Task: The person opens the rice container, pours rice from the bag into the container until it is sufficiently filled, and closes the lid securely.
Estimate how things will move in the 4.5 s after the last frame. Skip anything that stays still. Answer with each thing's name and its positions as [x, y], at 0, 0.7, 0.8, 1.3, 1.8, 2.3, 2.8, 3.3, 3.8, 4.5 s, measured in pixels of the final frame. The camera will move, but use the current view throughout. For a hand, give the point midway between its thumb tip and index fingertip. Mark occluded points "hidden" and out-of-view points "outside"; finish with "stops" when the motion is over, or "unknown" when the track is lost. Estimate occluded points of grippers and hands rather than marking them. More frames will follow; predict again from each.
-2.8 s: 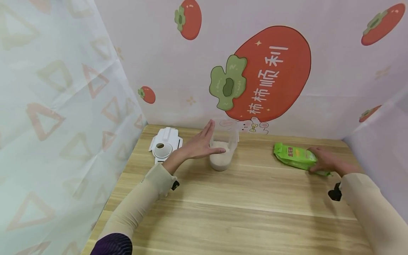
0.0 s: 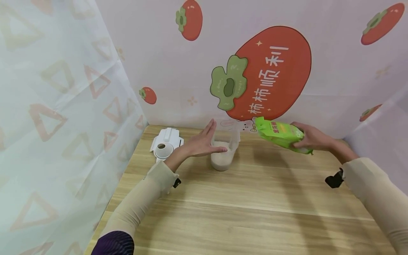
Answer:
green rice bag: [283, 135] [273, 128] [272, 127] [266, 124] [260, 122] [255, 120] [253, 121] [251, 121] stops
right hand: [289, 139] [281, 131] [279, 129] [274, 127] [269, 124] [264, 122] [261, 122] [257, 121] [257, 119] [256, 117]

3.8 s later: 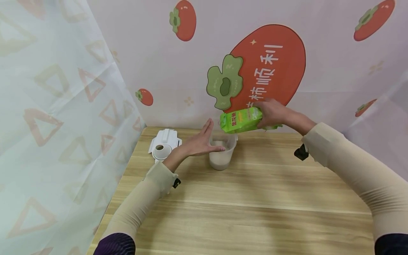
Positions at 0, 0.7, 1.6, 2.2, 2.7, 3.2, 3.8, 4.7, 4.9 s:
green rice bag: [247, 119] [245, 118] [242, 116] [241, 116] [240, 116] [239, 116] [237, 116] stops
right hand: [253, 118] [252, 115] [251, 114] [251, 112] [249, 111] [248, 111] stops

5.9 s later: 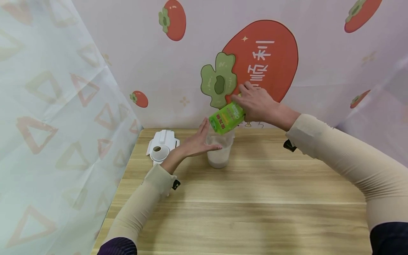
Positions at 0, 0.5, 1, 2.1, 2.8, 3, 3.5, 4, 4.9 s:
green rice bag: [229, 117] [230, 117] [230, 117] [234, 117] [242, 114] [248, 113] [265, 115] [280, 122] [293, 136]
right hand: [239, 109] [239, 108] [239, 106] [245, 111] [254, 109] [261, 109] [277, 112] [293, 122] [305, 136]

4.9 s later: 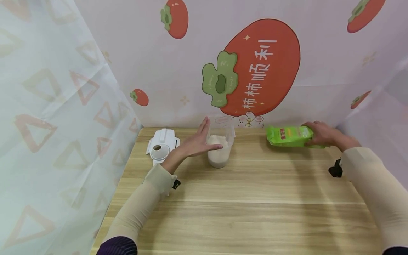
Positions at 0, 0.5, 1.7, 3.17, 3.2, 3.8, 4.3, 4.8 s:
green rice bag: [294, 136] [298, 139] [309, 145] stops
right hand: [305, 137] [312, 140] [324, 145] [317, 143] [316, 143] [309, 138] [300, 137] [289, 136]

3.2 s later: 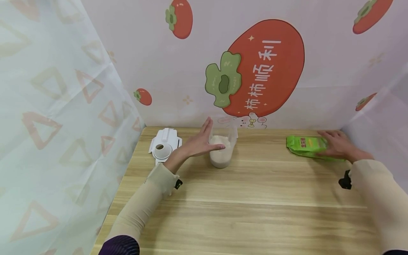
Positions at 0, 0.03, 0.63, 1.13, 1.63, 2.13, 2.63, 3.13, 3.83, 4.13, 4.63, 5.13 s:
left hand: [219, 132] [219, 132] [219, 132] [219, 132] [219, 132] [218, 131] [211, 124] [199, 122] [179, 123] [168, 125] [164, 129] [165, 133]
right hand: [320, 145] [320, 145] [313, 140] [304, 138] [292, 137] [282, 137] [271, 138] [260, 140] [248, 144] [242, 147] [236, 148] [233, 145]

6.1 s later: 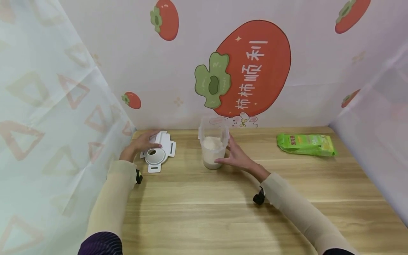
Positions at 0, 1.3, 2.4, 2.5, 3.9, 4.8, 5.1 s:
white container lid with cup: [157, 151] [159, 152] [164, 152] [164, 151] [181, 132] [199, 132] [204, 132]
left hand: [160, 138] [162, 140] [164, 140] [164, 138] [177, 116] [197, 115] [202, 115]

